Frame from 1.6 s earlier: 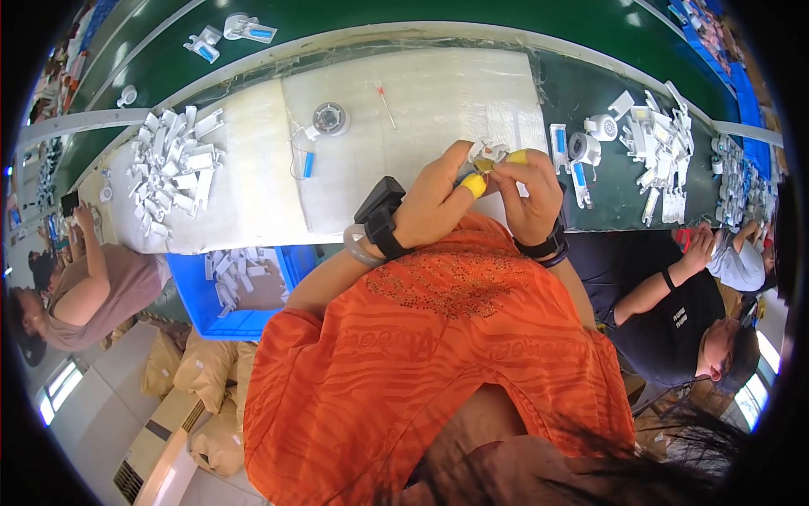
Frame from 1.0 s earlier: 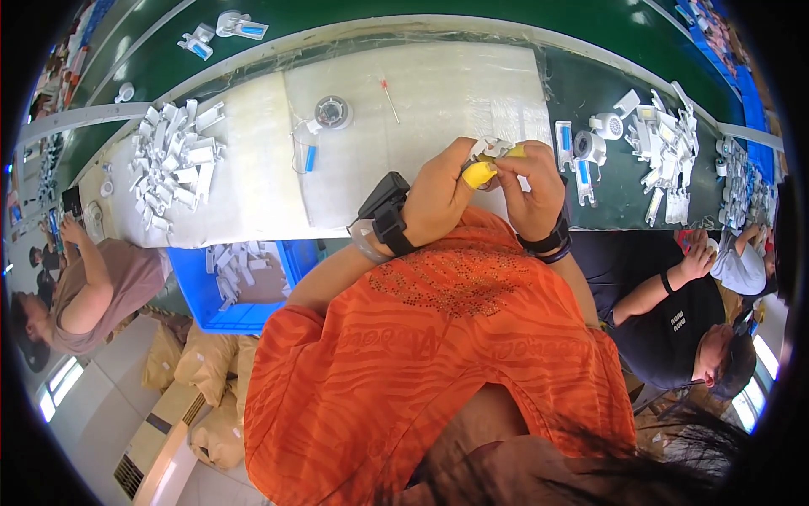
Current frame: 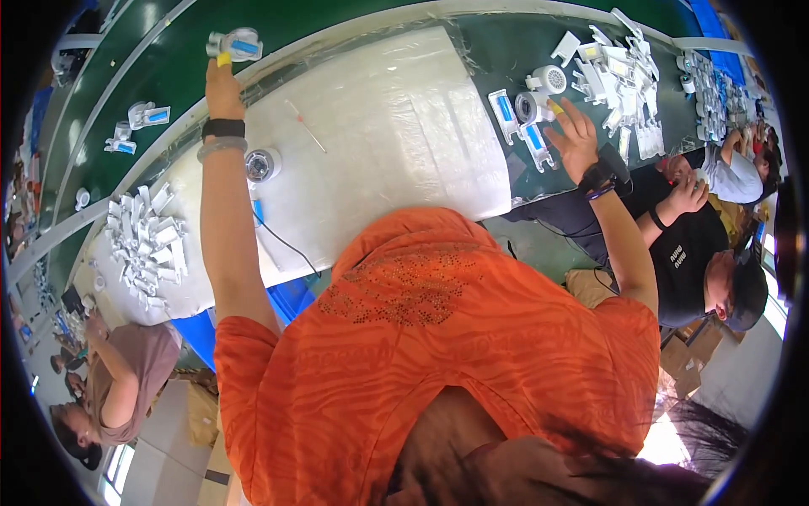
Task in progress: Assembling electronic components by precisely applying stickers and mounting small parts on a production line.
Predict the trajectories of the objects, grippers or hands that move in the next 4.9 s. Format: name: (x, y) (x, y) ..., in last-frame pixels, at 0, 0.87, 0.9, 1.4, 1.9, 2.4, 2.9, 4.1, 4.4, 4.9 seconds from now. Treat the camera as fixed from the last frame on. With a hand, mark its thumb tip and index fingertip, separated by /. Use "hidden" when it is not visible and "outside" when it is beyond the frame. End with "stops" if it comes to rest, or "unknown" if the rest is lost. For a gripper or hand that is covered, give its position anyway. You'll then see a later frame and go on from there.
white mini fan assembly with blue battery: (236, 47) (176, 84) stops
white mini fan assembly with blue battery: (532, 119) (428, 183) (425, 180) (410, 166) (410, 167) (417, 171) (416, 172) (234, 58) (200, 47) (200, 47)
white mini fan assembly with blue battery: hidden hidden hidden hidden (544, 118) (544, 118) (544, 118) (544, 118) (537, 130) (434, 177)
left hand: (233, 66)/(233, 60) (432, 199)/(441, 154) (429, 202)/(437, 160) (392, 168)/(412, 157) (400, 194)/(413, 157) (404, 202)/(420, 164) (407, 201)/(416, 169) (222, 62)/(232, 56) (296, 104)/(303, 84) (437, 191)/(442, 134)
right hand: (555, 140)/(549, 133) (444, 193)/(433, 179) (446, 194)/(435, 179) (443, 176)/(436, 168) (431, 190)/(430, 184) (432, 190)/(431, 183) (435, 185)/(431, 177) (559, 151)/(551, 138) (549, 143)/(547, 131) (460, 190)/(466, 177)

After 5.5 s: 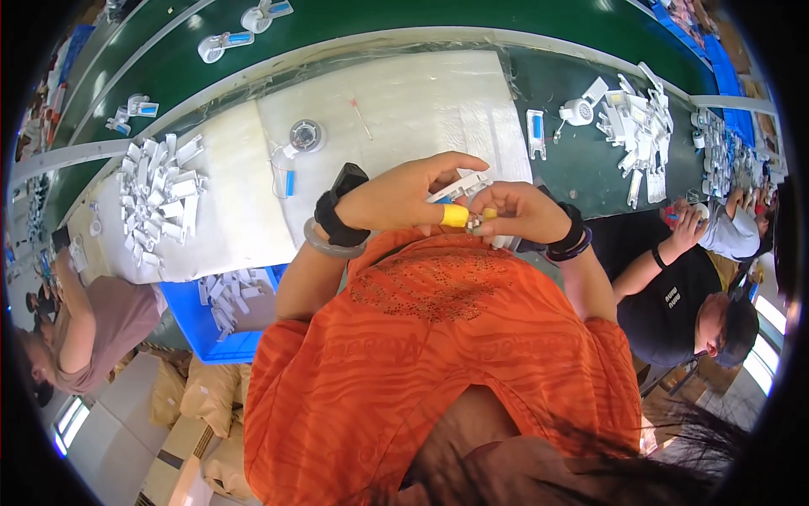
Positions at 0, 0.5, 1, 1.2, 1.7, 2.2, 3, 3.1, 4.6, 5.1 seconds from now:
white mini fan assembly with blue battery: (468, 196) (461, 152) (465, 160) (465, 161) (468, 159) (461, 156) (467, 159) (467, 159) (254, 29) (254, 29)
white mini fan assembly with blue battery: hidden hidden hidden hidden (551, 143) (551, 143) (551, 143) (551, 143) (526, 169) (468, 189)
left hand: (460, 217)/(487, 173) (453, 171)/(464, 156) (463, 187)/(475, 159) (462, 188)/(474, 161) (468, 179)/(474, 156) (459, 171)/(466, 164) (461, 182)/(472, 165) (460, 182)/(472, 166) (444, 165)/(454, 158) (454, 204)/(460, 195)
right hand: (483, 225)/(483, 223) (488, 174)/(491, 168) (481, 182)/(487, 173) (481, 182)/(486, 173) (482, 181)/(486, 172) (473, 182)/(476, 174) (475, 187)/(475, 181) (475, 187)/(475, 181) (536, 170)/(541, 153) (478, 180)/(465, 168)

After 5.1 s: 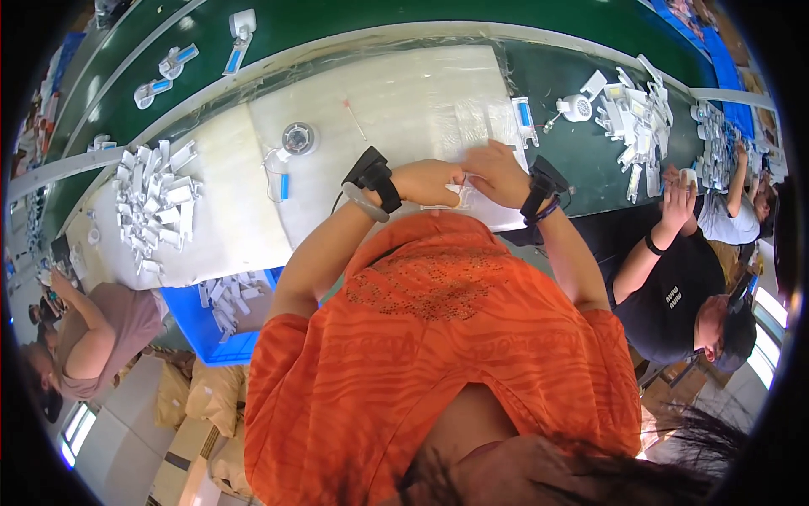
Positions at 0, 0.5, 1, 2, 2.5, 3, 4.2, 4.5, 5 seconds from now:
white mini fan assembly with blue battery: (463, 190) (440, 152) (445, 164) (458, 167) (461, 164) (459, 167) (457, 171) (465, 162) (362, 47)
left hand: (450, 204)/(456, 195) (440, 159)/(440, 145) (439, 171)/(449, 154) (457, 190)/(463, 166) (459, 189)/(462, 162) (458, 182)/(462, 169) (456, 187)/(465, 171) (454, 186)/(463, 173) (321, 49)/(337, 50)
right hand: (473, 179)/(460, 167) (469, 187)/(457, 164) (478, 172)/(486, 169) (475, 184)/(478, 174) (476, 181)/(477, 172) (469, 187)/(472, 181) (469, 191)/(469, 185) (467, 189)/(467, 182) (562, 161)/(553, 149)

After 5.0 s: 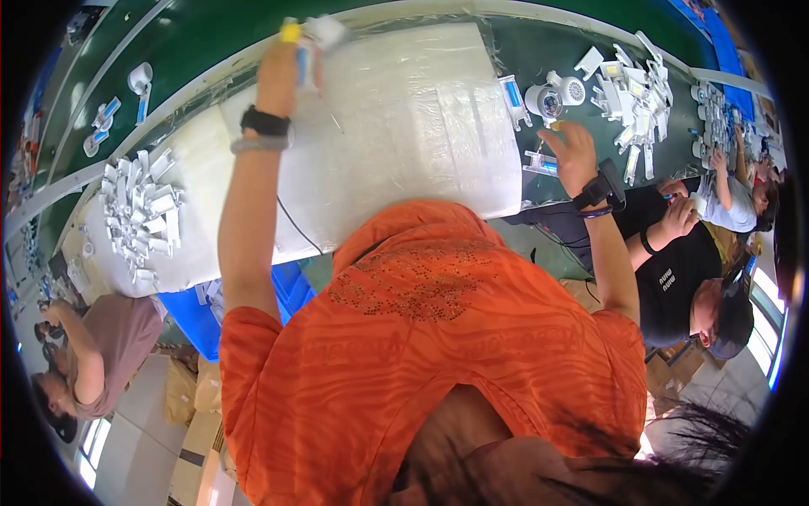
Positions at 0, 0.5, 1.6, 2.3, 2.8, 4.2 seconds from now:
white mini fan assembly with blue battery: (316, 46) (153, 60) stops
white mini fan assembly with blue battery: (544, 120) (542, 119) (451, 170) (442, 171) (446, 177) (451, 169)
left hand: (288, 40)/(307, 39) (368, 111)/(376, 92) (430, 155)/(445, 142) (438, 184)/(454, 149) (443, 189)/(460, 158) (445, 177)/(456, 158)
right hand: (557, 144)/(547, 133) (547, 146)/(548, 138) (473, 165)/(474, 159) (459, 179)/(463, 171) stops

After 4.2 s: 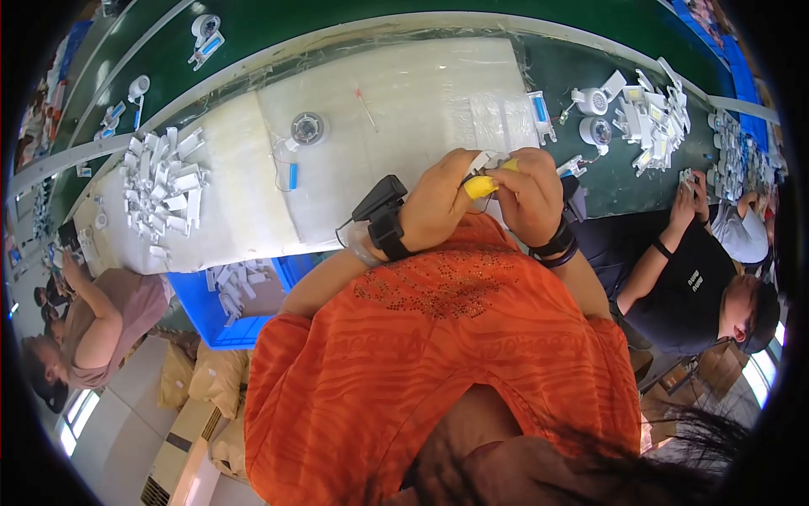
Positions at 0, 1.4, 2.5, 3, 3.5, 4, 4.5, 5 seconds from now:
white mini fan assembly with blue battery: (487, 164) (219, 20) stops
white mini fan assembly with blue battery: (588, 102) (578, 105) (444, 164) (452, 164) (454, 150) (466, 153) (466, 150) (454, 136)
left hand: (475, 178)/(486, 162) (381, 95)/(386, 79) (458, 147)/(468, 125) (456, 143)/(474, 135) (457, 162)/(476, 139) (464, 174)/(482, 151) (472, 175)/(487, 148) (431, 122)/(446, 120)
right hand: (492, 183)/(493, 172) (566, 125)/(565, 119) (496, 162)/(493, 152) (494, 157)/(501, 149) (486, 168)/(487, 159) (487, 172)/(489, 161) (488, 170)/(490, 162) (510, 161)/(511, 149)

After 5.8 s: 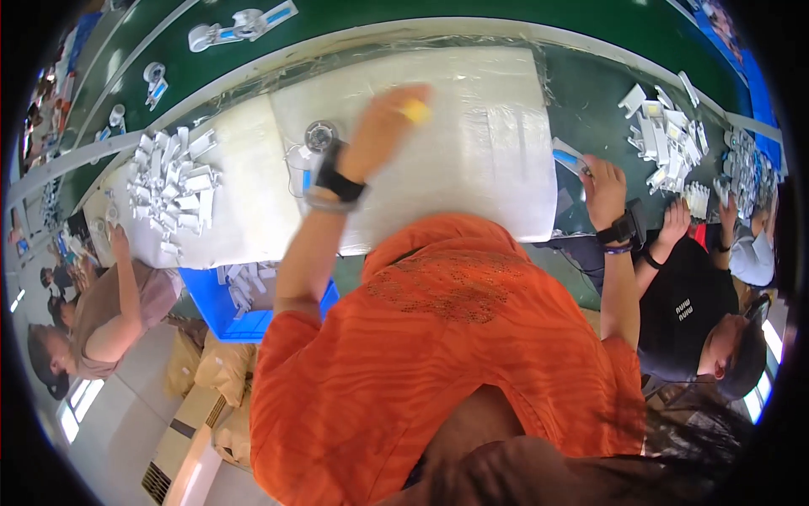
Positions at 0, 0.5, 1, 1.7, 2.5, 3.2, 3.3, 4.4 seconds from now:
white mini fan assembly with blue battery: (573, 161) (492, 203) (470, 197) (475, 195) (474, 204) (480, 201) (480, 202) (291, 49)
left hand: (406, 111)/(417, 86) (486, 204)/(501, 174) (472, 179)/(478, 173) (473, 198)/(488, 173) (481, 211)/(488, 174) (478, 199)/(491, 171) (478, 197)/(490, 171) (276, 84)/(269, 75)
right hand: (584, 178)/(585, 161) (508, 212)/(508, 194) (495, 192)/(504, 188) (498, 196)/(501, 191) (497, 197)/(498, 191) (498, 201)/(498, 194) (497, 203)/(497, 196) (495, 175)/(491, 157)

